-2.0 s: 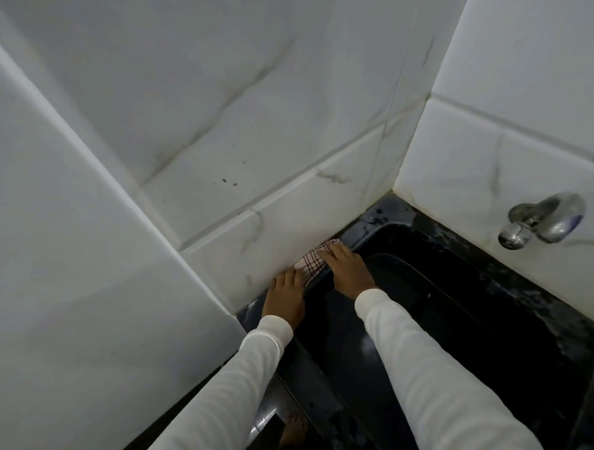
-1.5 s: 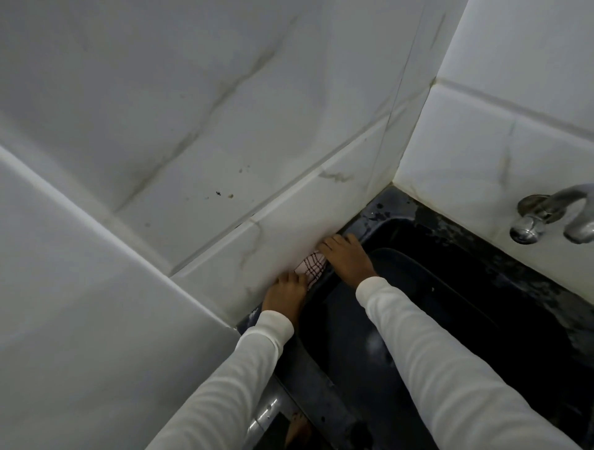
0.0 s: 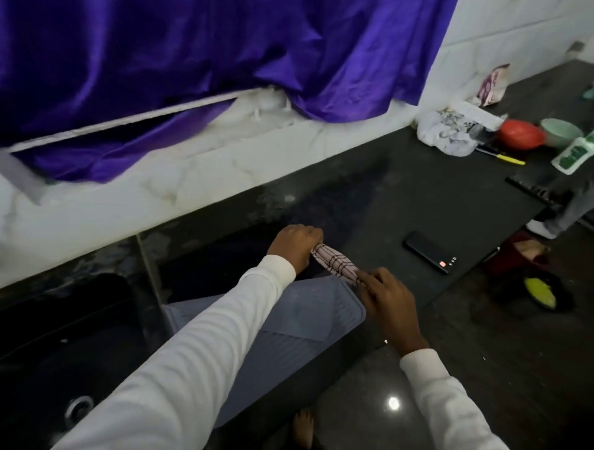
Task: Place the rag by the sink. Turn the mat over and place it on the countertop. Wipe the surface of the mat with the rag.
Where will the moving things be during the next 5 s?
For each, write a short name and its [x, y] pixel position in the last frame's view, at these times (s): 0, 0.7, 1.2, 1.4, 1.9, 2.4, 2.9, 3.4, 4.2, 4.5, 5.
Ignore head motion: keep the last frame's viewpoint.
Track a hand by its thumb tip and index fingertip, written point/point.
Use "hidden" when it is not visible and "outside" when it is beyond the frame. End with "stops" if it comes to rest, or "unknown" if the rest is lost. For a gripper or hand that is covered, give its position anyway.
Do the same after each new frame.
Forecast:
pink plaid rag: [336, 264] [367, 256] [358, 258] [358, 258] [358, 258] [358, 258] [358, 258] [343, 250] [233, 265] [165, 294] [160, 293]
gray silicone drying mat: [274, 334] [274, 334] [271, 331] [269, 329] [277, 326] [271, 314] stops
left hand: [301, 250]/[314, 244] [327, 257]/[338, 250] [160, 332]/[160, 306] [168, 323]/[159, 296] [172, 312]/[171, 306] [174, 311]/[168, 301] [171, 316]/[167, 297] [172, 326]/[171, 301] [178, 320]/[170, 304] [176, 326]/[175, 307] [178, 329]/[171, 309]
right hand: [361, 286]/[360, 273] [376, 295]/[382, 284] [330, 288]/[326, 283] [336, 296]/[322, 283] [324, 266]/[322, 270] [313, 253]/[314, 251] [318, 249]/[317, 241] [355, 275]/[354, 251] [239, 263]/[242, 253] [182, 308]/[182, 294] [197, 311]/[187, 289]

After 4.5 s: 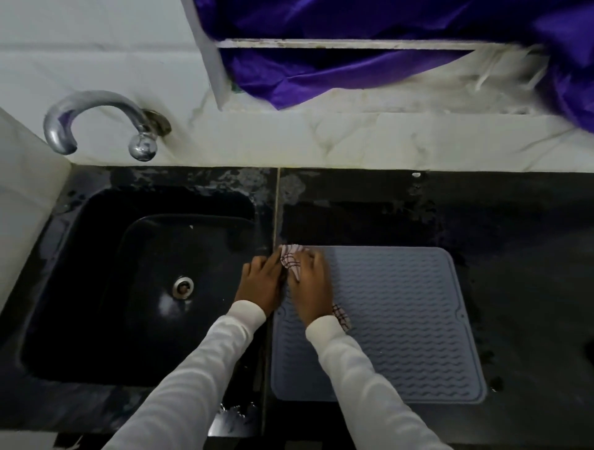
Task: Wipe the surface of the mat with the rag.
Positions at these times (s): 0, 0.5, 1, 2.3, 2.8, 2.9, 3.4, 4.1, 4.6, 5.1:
pink plaid rag: [294, 264] [289, 258] [351, 256] [288, 264] [349, 279] [367, 280] [447, 287] [292, 275] [366, 278] [440, 287]
right hand: [293, 270]/[298, 256] [303, 277]/[303, 252] [365, 274]/[359, 250] [290, 282]/[290, 254] [356, 287]/[345, 255] [371, 287]/[361, 257] [448, 281]/[445, 261] [294, 278]/[292, 250] [367, 270]/[366, 248] [444, 271]/[443, 257]

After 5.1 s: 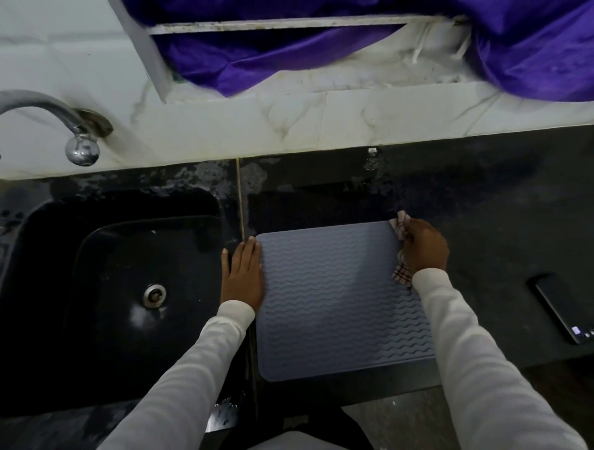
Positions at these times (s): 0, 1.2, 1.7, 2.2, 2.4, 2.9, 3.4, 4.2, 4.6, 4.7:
pink plaid rag: [402, 249] [405, 258] [409, 258] [392, 238] [316, 264] [289, 270] [381, 266] [353, 242] [276, 264] [283, 268]
right hand: [405, 236]/[403, 223] [410, 247]/[405, 234] [417, 253]/[414, 235] [399, 234]/[396, 219] [318, 248]/[312, 234] [291, 278]/[283, 255] [376, 255]/[381, 256] [353, 244]/[353, 240] [277, 280]/[271, 260] [289, 283]/[280, 258]

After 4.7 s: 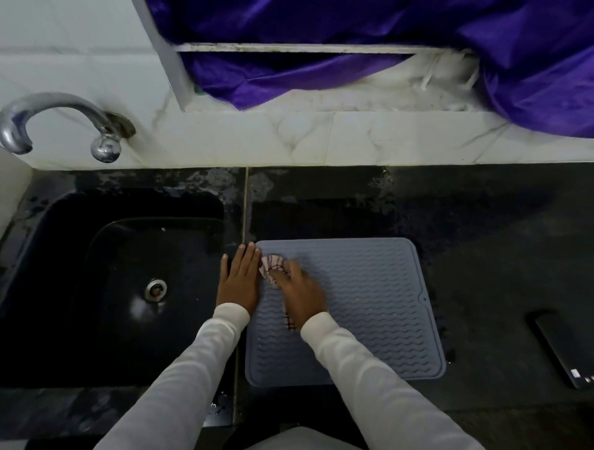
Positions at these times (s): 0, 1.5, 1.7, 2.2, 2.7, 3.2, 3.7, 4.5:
pink plaid rag: [277, 275] [299, 290] [339, 285] [404, 291] [333, 279] [295, 288] [387, 285] [265, 266]
right hand: [281, 291]/[274, 265] [302, 289]/[294, 271] [343, 288]/[336, 271] [393, 279]/[411, 285] [335, 284]/[331, 266] [301, 292]/[288, 265] [372, 284]/[389, 281] [267, 274]/[265, 251]

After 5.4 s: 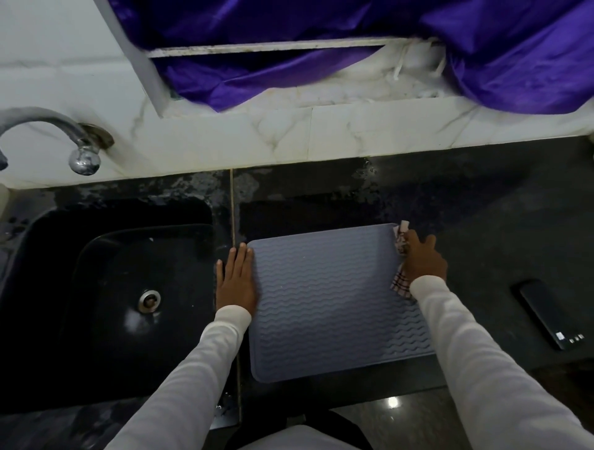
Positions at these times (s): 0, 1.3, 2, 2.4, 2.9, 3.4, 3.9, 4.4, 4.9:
pink plaid rag: [402, 259] [406, 286] [266, 305] [316, 300] [411, 291] [284, 294] [324, 304] [388, 299] [394, 291]
left hand: [245, 275]/[245, 246] [247, 274]/[246, 247] [259, 278]/[244, 254] [248, 278]/[243, 252] stops
right hand: [406, 254]/[410, 238] [413, 285]/[414, 265] [276, 320]/[269, 279] [327, 311]/[320, 285] [415, 293]/[418, 281] [289, 302]/[283, 277] [330, 309]/[319, 279] [392, 286]/[389, 275] [398, 282]/[397, 272]

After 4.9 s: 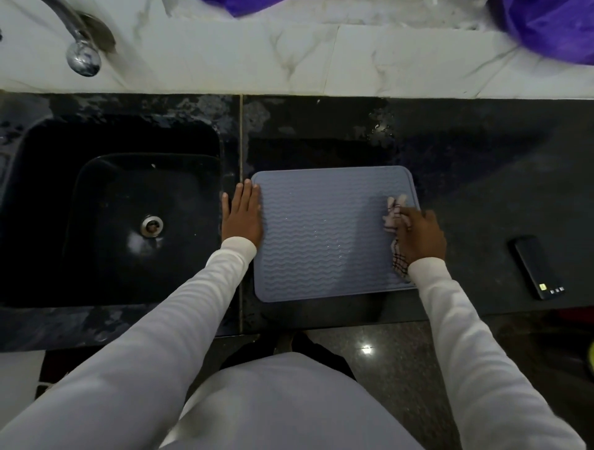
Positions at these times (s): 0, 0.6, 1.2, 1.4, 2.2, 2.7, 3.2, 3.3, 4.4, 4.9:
pink plaid rag: [396, 232] [314, 245] [413, 242] [379, 233] [399, 253] [296, 261] [400, 261] [423, 261] [420, 257] [301, 250]
right hand: [402, 224]/[403, 215] [323, 252]/[315, 227] [421, 233]/[425, 224] [382, 231]/[384, 212] [399, 240]/[403, 225] [296, 252]/[292, 235] [400, 252]/[404, 238] [423, 249]/[428, 237] [420, 251]/[424, 239] [304, 250]/[299, 234]

